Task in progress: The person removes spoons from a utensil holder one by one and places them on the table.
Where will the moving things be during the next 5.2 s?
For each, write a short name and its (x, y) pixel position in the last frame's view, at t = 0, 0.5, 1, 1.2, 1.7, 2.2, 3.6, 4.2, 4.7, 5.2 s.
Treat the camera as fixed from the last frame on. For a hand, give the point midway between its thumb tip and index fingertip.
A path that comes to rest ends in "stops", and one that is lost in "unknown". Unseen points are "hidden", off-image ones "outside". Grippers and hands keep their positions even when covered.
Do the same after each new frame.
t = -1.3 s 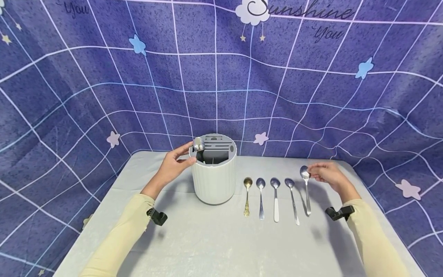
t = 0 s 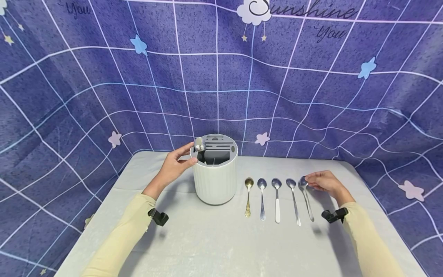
right hand: (300, 179) (301, 181) (307, 180) (308, 178) (298, 166) (273, 152) (202, 141) (197, 142) stops

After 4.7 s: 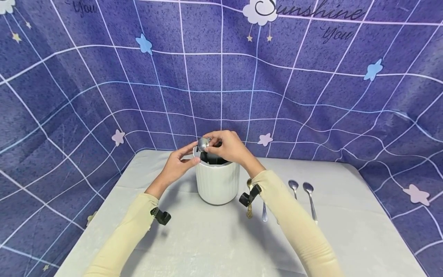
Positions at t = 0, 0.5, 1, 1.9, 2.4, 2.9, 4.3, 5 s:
long spoon with cream-yellow handle: (206, 155) (207, 156) (210, 156) (211, 145) (213, 133) (225, 125) (275, 151) (296, 163)
right hand: (200, 143) (200, 144) (204, 141) (205, 122) (210, 110) (223, 101) (272, 126) (294, 138)

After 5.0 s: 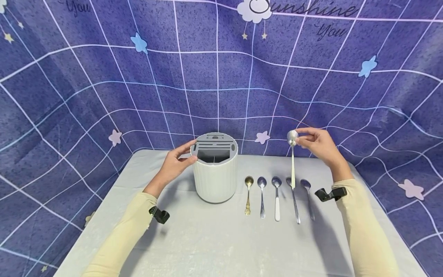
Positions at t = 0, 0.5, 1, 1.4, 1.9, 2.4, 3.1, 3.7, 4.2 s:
long spoon with cream-yellow handle: (293, 160) (307, 169) (319, 176) (325, 184) (326, 191) (326, 193) (324, 196) (325, 200) (325, 201)
right hand: (291, 136) (305, 145) (317, 153) (322, 161) (323, 169) (321, 170) (317, 175) (316, 179) (321, 180)

